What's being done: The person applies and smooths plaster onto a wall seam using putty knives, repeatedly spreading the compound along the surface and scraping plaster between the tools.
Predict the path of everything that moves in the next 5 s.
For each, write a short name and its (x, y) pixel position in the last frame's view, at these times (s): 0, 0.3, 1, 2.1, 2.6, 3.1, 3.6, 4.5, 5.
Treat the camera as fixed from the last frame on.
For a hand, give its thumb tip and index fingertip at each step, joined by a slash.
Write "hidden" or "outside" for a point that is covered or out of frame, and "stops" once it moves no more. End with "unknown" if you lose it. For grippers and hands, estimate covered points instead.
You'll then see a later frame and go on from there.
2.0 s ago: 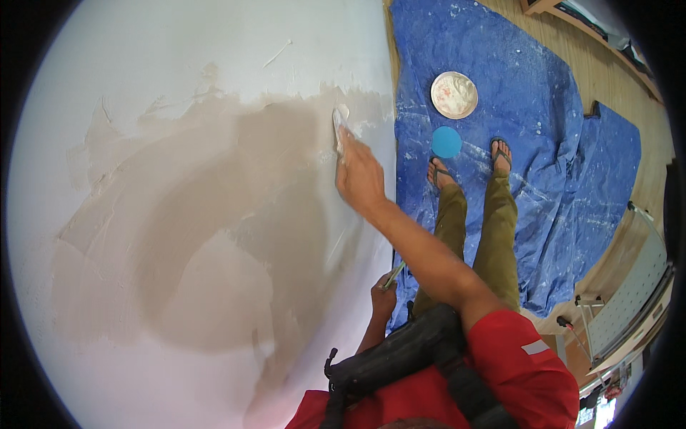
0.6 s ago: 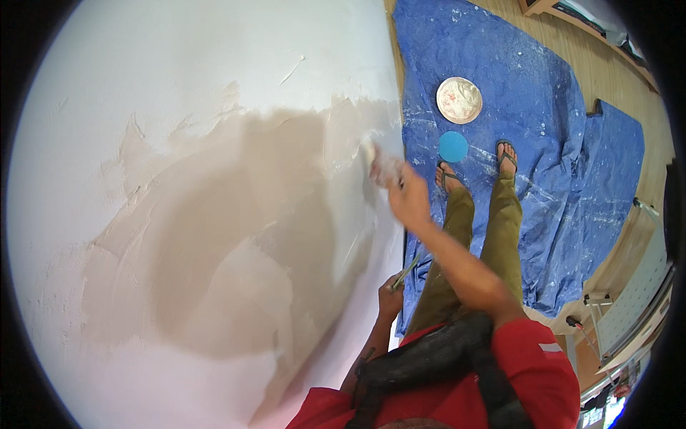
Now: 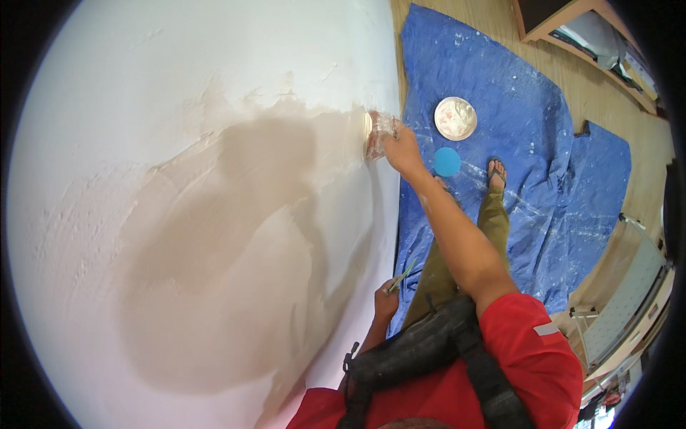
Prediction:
red plaster-covered scraper: (379, 135) (371, 134) (360, 185) (337, 149) (287, 178) (335, 138) (185, 330) (311, 121) (40, 215)
green plastic scraper: (403, 276) (403, 274) (406, 268) (398, 273) (395, 278) (394, 276) (397, 266) (393, 263) (391, 270)
left hand: (398, 288)/(400, 275) (399, 284)/(402, 273) (400, 284)/(403, 270) (394, 284)/(396, 271) (392, 288)/(394, 276) (390, 289)/(393, 275) (390, 283)/(392, 267) (386, 283)/(388, 268) (385, 286)/(385, 271)
right hand: (386, 133)/(384, 124) (380, 134)/(374, 124) (378, 202)/(367, 177) (345, 161)/(341, 149) (332, 217)/(303, 189) (345, 144)/(339, 131) (227, 368)/(203, 313) (331, 119)/(320, 98) unknown

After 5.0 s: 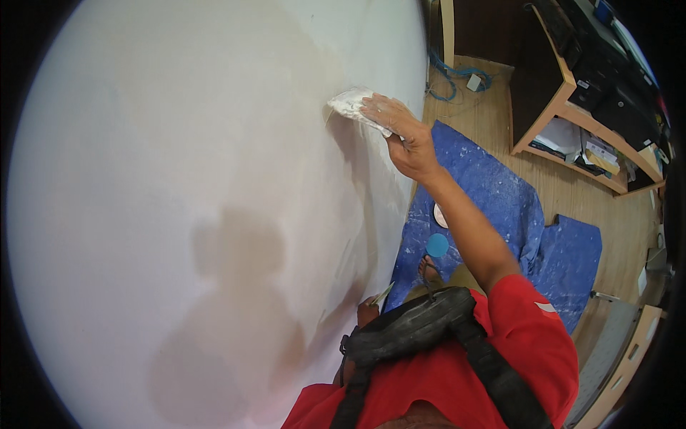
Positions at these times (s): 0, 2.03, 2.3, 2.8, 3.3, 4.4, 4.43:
red plaster-covered scraper: (356, 107) (391, 154) (375, 144) (375, 102) (389, 157) (445, 188) (446, 188)
green plastic scraper: (383, 294) hidden hidden (383, 301) (415, 257) (432, 218) (432, 219)
right hand: (392, 129)/(365, 109) (391, 171)/(382, 150) (381, 145)/(377, 144) (387, 124)/(376, 104) (396, 154)/(387, 143) (452, 191)/(449, 184) (453, 191)/(450, 185)

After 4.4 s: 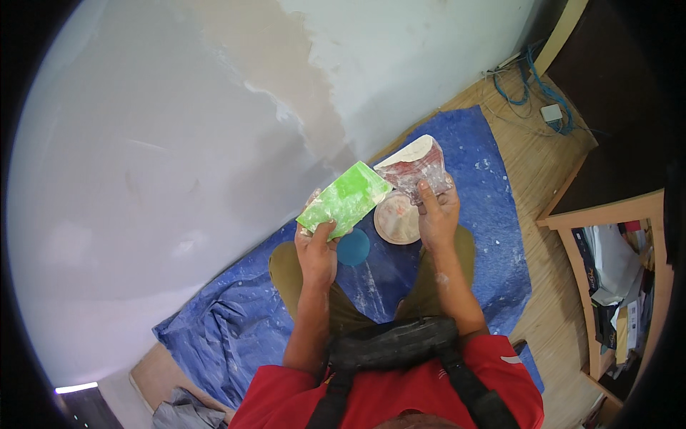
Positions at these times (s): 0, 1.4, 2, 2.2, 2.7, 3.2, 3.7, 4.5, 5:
red plaster-covered scraper: (414, 168) (384, 207) (371, 213) (366, 212) (369, 184) (342, 165) (315, 179) (341, 149) (316, 100)
green plastic scraper: (344, 199) (317, 215) (340, 221) (328, 227) (244, 194) (235, 218) (237, 220) (239, 207) (242, 190)
left hand: (331, 223)/(320, 197) (315, 239)/(310, 222) (336, 239)/(335, 224) (329, 239)/(328, 225) (230, 223)/(226, 209) (221, 249)/(220, 236) (223, 249)/(223, 235) (226, 239)/(226, 225) (233, 216)/(231, 203)
right hand: (423, 184)/(427, 170) (400, 213)/(397, 199) (385, 216)/(378, 209) (388, 213)/(379, 206) (373, 186)/(371, 181) (344, 171)/(350, 166) (314, 192)/(322, 173) (346, 146)/(343, 143) (318, 92)/(316, 93)

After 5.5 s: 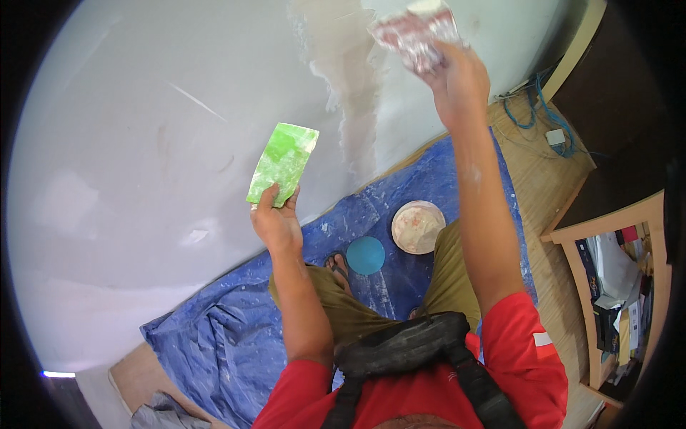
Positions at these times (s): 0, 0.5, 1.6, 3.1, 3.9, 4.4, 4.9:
red plaster-covered scraper: (416, 36) (360, 46) (397, 170) (397, 186) (391, 175) (348, 148) (375, 155)
green plastic scraper: (282, 164) (284, 179) (336, 185) (362, 183) (298, 175) (279, 190) (280, 185)
left hand: (278, 184)/(274, 174) (272, 205)/(267, 193) (321, 199)/(316, 190) (353, 199)/(352, 184) (294, 200)/(285, 183) (269, 219)/(264, 204) (270, 213)/(266, 196)
right hand: (440, 42)/(433, 43) (382, 75)/(359, 53) (408, 177)/(405, 168) (415, 195)/(408, 185) (396, 181)/(398, 174) (339, 164)/(354, 146) (377, 161)/(377, 157)

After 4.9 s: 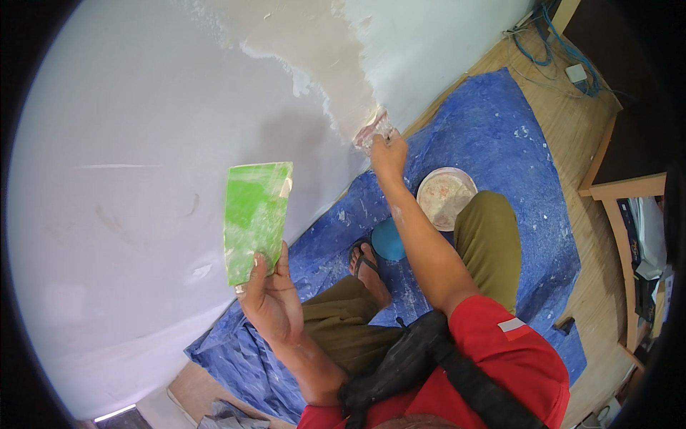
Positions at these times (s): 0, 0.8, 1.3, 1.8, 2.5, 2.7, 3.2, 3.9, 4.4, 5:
red plaster-covered scraper: (374, 131) (331, 180) (384, 151) (344, 180) (473, 172) (478, 179) (481, 188) (471, 197) (472, 205) (467, 211)
green plastic scraper: (256, 221) (259, 220) (253, 228) (248, 258) (353, 193) (400, 217) (401, 243) (398, 232) stops
round tub of plaster: (447, 198) (447, 198) (447, 198) (447, 198) (447, 198) (447, 198) (447, 198) (452, 195) (460, 192) (459, 192)
left hand: (254, 261)/(244, 239) (259, 262)/(249, 239) (254, 277)/(244, 253) (256, 302)/(243, 276) (327, 219)/(324, 205) (383, 223)/(381, 218) (392, 237)/(383, 233) (434, 213)/(425, 215) (445, 204)/(435, 198) (444, 205)/(432, 196)
right hand: (378, 138)/(378, 132) (345, 193)/(343, 171) (384, 161)/(394, 147) (345, 190)/(353, 170) (483, 170)/(480, 168) (487, 172)/(488, 164) (489, 185)/(486, 176) (487, 198)/(479, 189) (488, 208)/(478, 198) (474, 213)/(467, 203)

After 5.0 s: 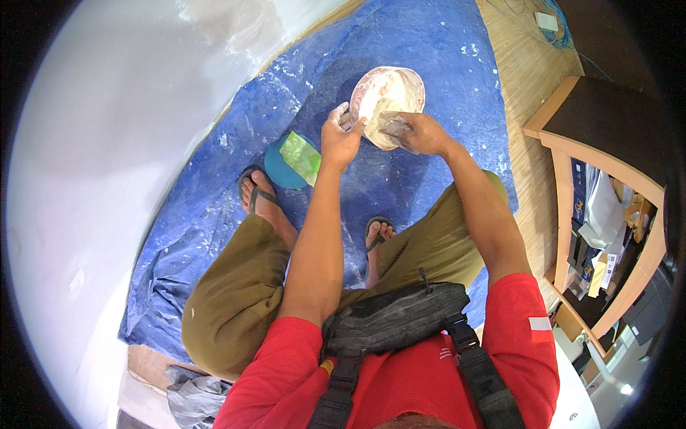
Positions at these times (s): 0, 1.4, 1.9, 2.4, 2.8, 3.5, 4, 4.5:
red plaster-covered scraper: (393, 129) (413, 129) (416, 135) (425, 143) (430, 132) (427, 80) (307, 81) (284, 91)
round tub of plaster: (387, 106) (369, 108) (369, 108) (381, 105) (374, 105) stops
left hand: (364, 120)/(347, 106) (295, 153)/(284, 159) (340, 135)/(333, 136) (345, 124)/(336, 119) (342, 127)/(331, 116) (310, 129)/(303, 123) unknown
right hand: (403, 132)/(393, 118) (422, 115)/(411, 109) (423, 125)/(416, 120) (433, 131)/(430, 130) (441, 122)/(435, 119) (441, 83)/(433, 73) (322, 87)/(317, 77) (290, 98)/(290, 90)

